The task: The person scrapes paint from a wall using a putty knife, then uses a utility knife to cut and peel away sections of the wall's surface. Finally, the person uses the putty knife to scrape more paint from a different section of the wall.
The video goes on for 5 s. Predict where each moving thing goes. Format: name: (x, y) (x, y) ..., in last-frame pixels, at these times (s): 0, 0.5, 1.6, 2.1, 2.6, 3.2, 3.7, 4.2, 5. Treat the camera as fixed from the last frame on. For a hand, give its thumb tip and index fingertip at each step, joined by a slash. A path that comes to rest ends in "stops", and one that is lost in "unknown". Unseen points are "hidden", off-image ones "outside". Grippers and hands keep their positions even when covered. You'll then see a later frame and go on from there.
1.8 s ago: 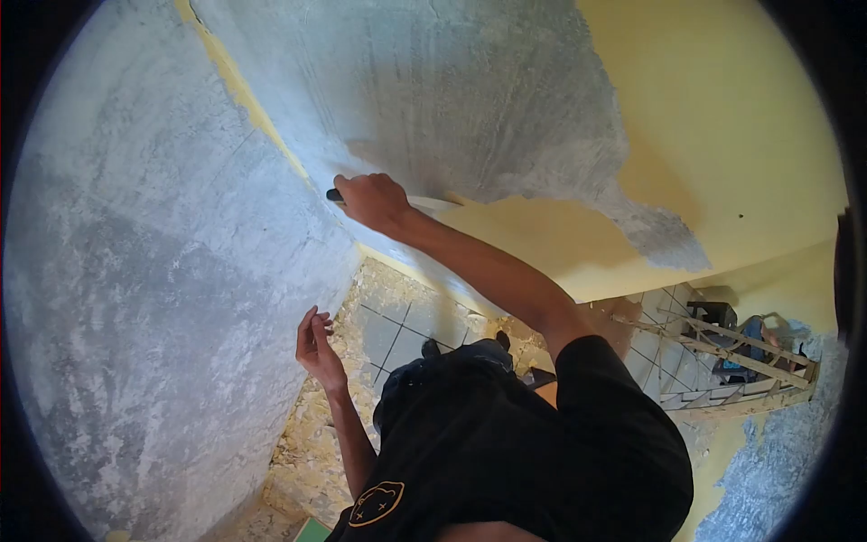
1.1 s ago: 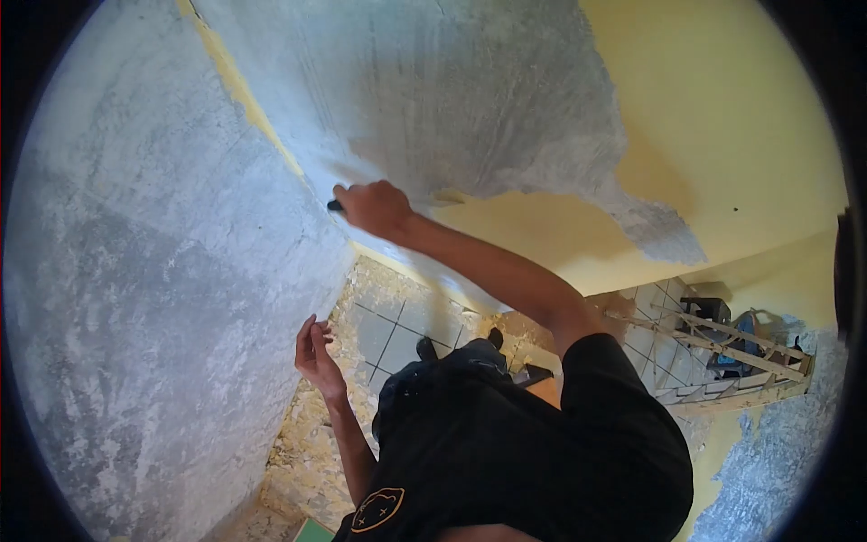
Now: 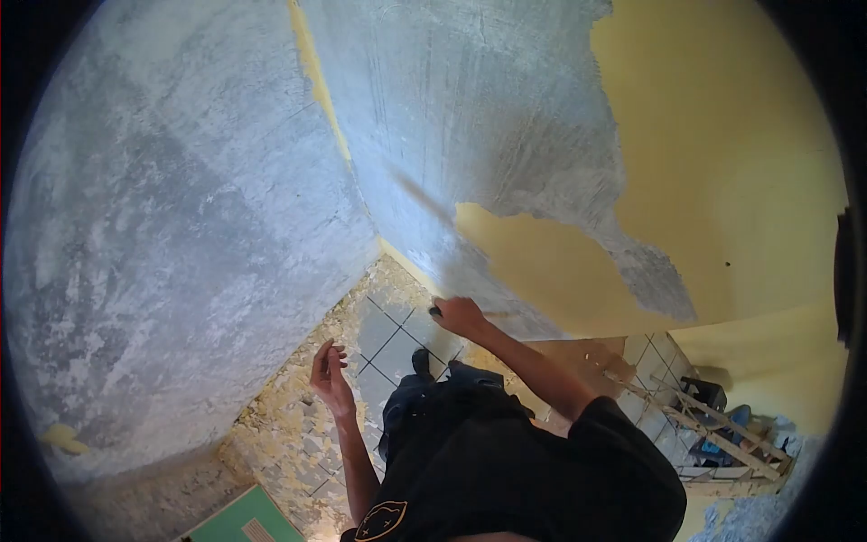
putty knife with black and yellow handle: (447, 313) (533, 386) (329, 470) (304, 465) (313, 446) (368, 433) (356, 440) (353, 373) (338, 332)
small dark stool with orange-brown seat: (512, 402) (512, 402) (512, 402) (512, 402) (512, 402) (512, 402) (512, 402) (463, 441) (425, 397)
left hand: (331, 351)/(331, 340) (383, 401)/(378, 391) (332, 478)/(325, 469) (308, 473)/(304, 464) (318, 453)/(313, 445) (373, 441)/(364, 433) (362, 442)/(358, 441) (354, 372)/(357, 375) (339, 330)/(341, 333)
right hand: (432, 317)/(440, 309) (525, 390)/(529, 385) (314, 510)/(308, 503) unknown

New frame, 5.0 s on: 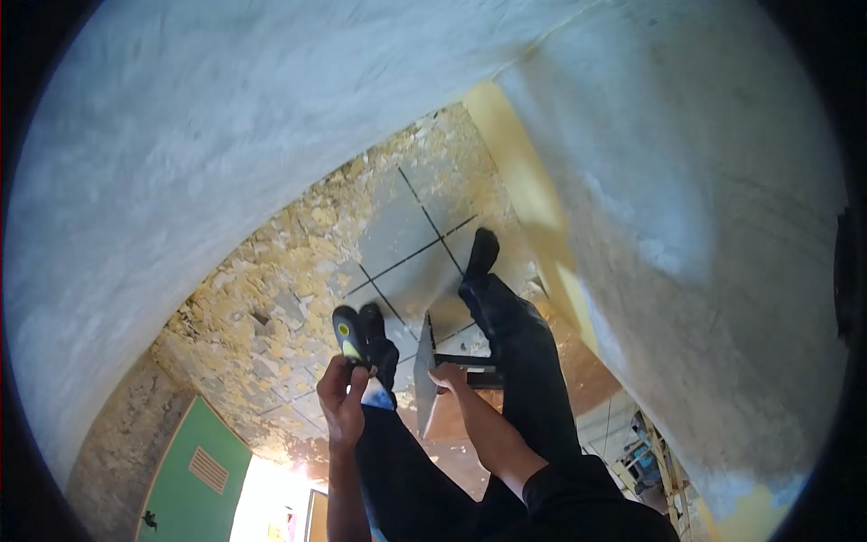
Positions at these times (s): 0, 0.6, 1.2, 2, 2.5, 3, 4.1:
putty knife with black and yellow handle: (359, 362) (399, 203) (517, 350) (575, 276) (603, 279) (593, 302) (583, 267)
small dark stool with orange-brown seat: (454, 383) (443, 359) (486, 379) stops
left hand: (363, 365)/(364, 361) (405, 211)/(402, 207) (507, 350)/(521, 344) (570, 254)/(564, 238) (584, 260)/(587, 239) (568, 261)/(577, 247) (588, 279)/(581, 260)
right hand: (429, 373)/(439, 373) (417, 293)/(425, 293) (545, 344)/(523, 321) (574, 282)/(575, 263) (604, 288)/(602, 268) (592, 305)/(592, 284) (584, 285)/(581, 271)

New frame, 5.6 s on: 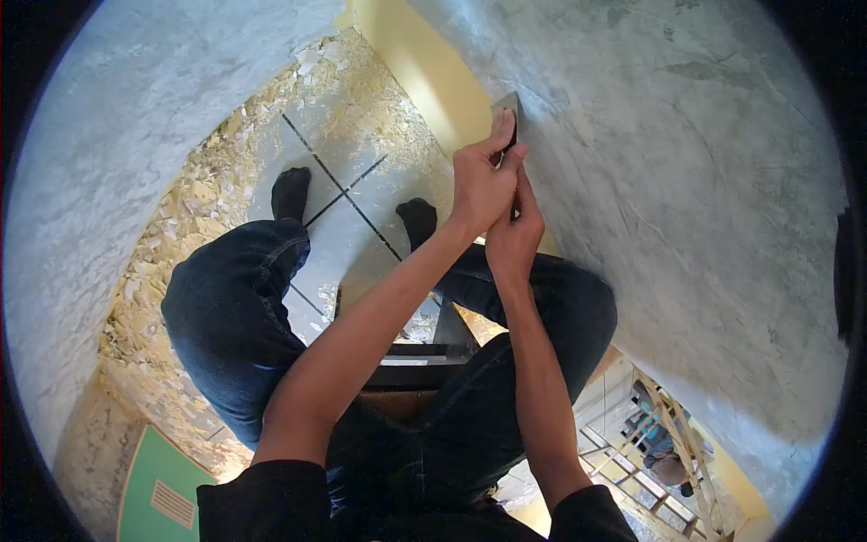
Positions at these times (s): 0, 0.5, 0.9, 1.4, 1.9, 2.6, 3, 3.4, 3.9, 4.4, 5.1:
putty knife with black and yellow handle: (509, 142) (509, 143) (488, 111) (508, 162) (503, 147) (495, 133) (483, 120) (500, 153) (487, 124) (493, 130) (509, 180)
left hand: (518, 149)/(506, 117) (516, 140)/(504, 107) (499, 120)/(490, 97) (523, 152)/(515, 121) (517, 139)/(512, 121) (508, 127)/(503, 104) (494, 111)/(490, 93) (516, 145)/(511, 116) (498, 113)/(496, 90) (503, 118)/(498, 92) (524, 172)/(523, 139)
right hand: (500, 185)/(517, 160) (497, 177)/(515, 151) (478, 152)/(497, 124) (511, 180)/(479, 208) (510, 163)/(478, 202) (505, 147)/(475, 189) (479, 147)/(465, 173) (496, 171)/(472, 198) (487, 141)/(462, 171) (478, 161)/(467, 184) (488, 211)/(479, 223)

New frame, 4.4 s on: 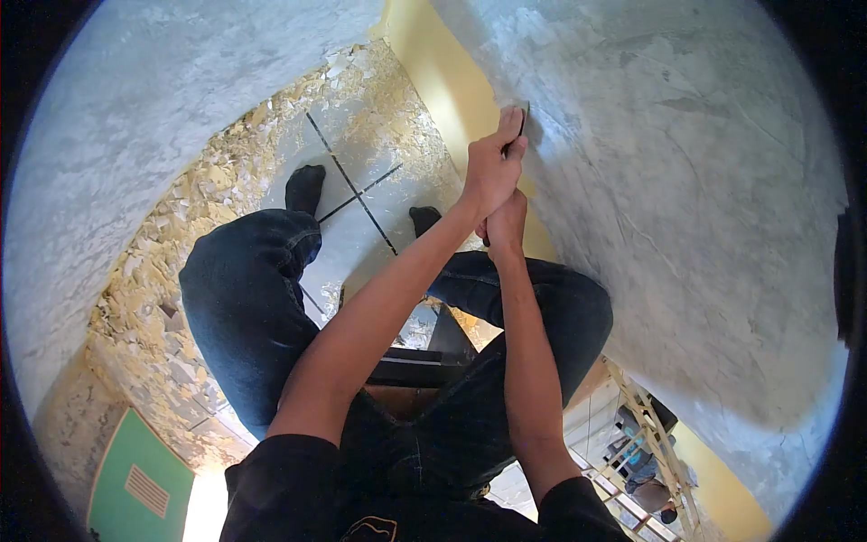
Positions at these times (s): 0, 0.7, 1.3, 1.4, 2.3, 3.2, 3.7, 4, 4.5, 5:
putty knife with black and yellow handle: (511, 146) (521, 193) (516, 178) (517, 178) (512, 164) (485, 117) (518, 158) (516, 157) (508, 149) (493, 125)
left hand: (522, 137)/(518, 113) (535, 186)/(536, 157) (529, 173)/(529, 144) (529, 169)/(528, 140) (521, 156)/(521, 126) (496, 107)/(489, 87) (528, 179)/(516, 148) (533, 155)/(518, 133) (518, 143)/(514, 136) (504, 121)/(496, 113)
right hand: (494, 173)/(482, 193) (499, 219)/(490, 231) (491, 205)/(486, 216) (487, 203)/(484, 213) (487, 194)/(483, 207) (473, 145)/(463, 168) (500, 183)/(485, 201) (498, 185)/(485, 206) (509, 164)/(477, 196) (498, 144)/(465, 177)

